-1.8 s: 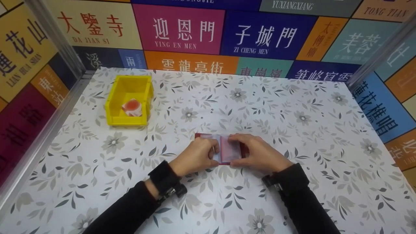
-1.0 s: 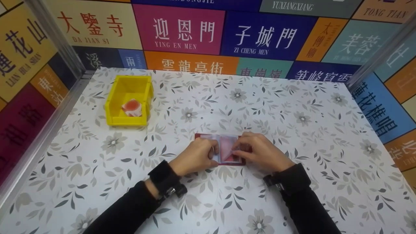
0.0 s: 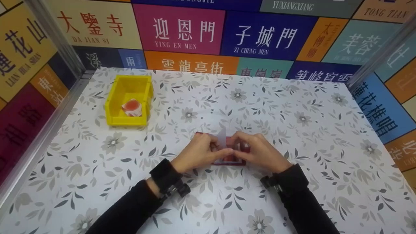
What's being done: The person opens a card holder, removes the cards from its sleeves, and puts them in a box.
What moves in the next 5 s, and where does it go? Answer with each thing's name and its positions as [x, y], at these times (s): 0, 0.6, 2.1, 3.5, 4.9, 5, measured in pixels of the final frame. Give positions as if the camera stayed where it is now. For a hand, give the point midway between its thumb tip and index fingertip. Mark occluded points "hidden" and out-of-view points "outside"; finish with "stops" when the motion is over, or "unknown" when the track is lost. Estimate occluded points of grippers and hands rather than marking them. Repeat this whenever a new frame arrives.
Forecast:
left hand: [231, 151] [216, 148] [214, 150] [225, 146] stops

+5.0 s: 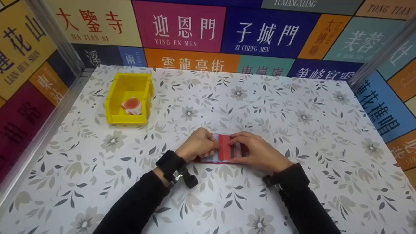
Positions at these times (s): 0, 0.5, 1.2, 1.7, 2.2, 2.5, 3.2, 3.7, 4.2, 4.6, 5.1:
red card with black stripe: [227, 148] [224, 148] [221, 147] [218, 147] [215, 147] [214, 147] [202, 136] [179, 114] [139, 96] [118, 95] [116, 100]
left hand: [222, 145] [220, 145] [216, 145] [214, 145] [211, 144] [209, 144] [199, 134] [176, 114] [138, 98] [119, 96] [118, 99]

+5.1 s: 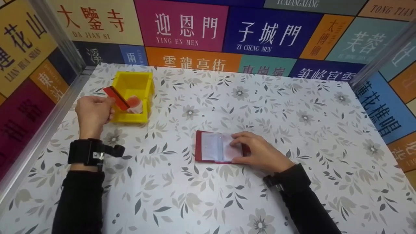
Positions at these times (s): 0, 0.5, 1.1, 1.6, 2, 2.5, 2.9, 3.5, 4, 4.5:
red card with black stripe: [117, 99] [125, 105] [135, 104] stops
left hand: [119, 97] [130, 96] [140, 95] [171, 103] [206, 129] [222, 148] [229, 153] [228, 154] [227, 152] [231, 150]

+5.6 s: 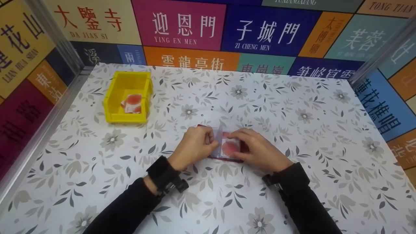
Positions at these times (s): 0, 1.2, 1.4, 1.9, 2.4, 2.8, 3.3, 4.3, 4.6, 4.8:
left hand: [217, 141] [218, 145] [224, 144] [225, 143] [227, 143] [228, 141] [228, 142] [225, 143] stops

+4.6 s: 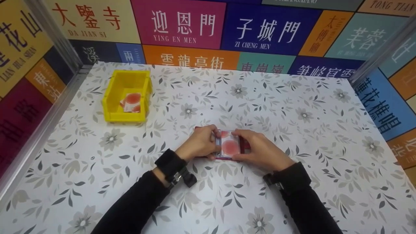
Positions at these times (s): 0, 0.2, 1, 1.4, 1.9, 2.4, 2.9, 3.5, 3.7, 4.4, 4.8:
white card with red peach print: [230, 144] [230, 144] [230, 144] [230, 144] [230, 144] [229, 142] [228, 142] [226, 142] [225, 142] [218, 141] [211, 139]
left hand: [225, 141] [225, 140] [226, 136] [226, 136] [225, 140] [224, 141] [224, 141] [222, 140] [221, 140] [215, 139] [208, 137]

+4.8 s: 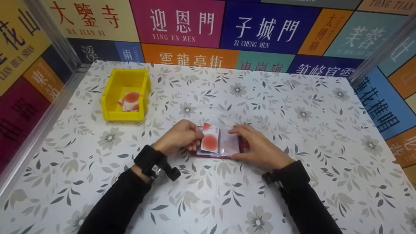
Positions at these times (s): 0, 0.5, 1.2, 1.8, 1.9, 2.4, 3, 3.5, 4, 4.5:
white card with red peach print: [210, 138] [197, 129] [150, 97] [124, 94] [126, 96] [130, 103] stops
left hand: [207, 136] [193, 127] [147, 96] [124, 93] [125, 94] [130, 99] [165, 108] [214, 140] [232, 143] [228, 142]

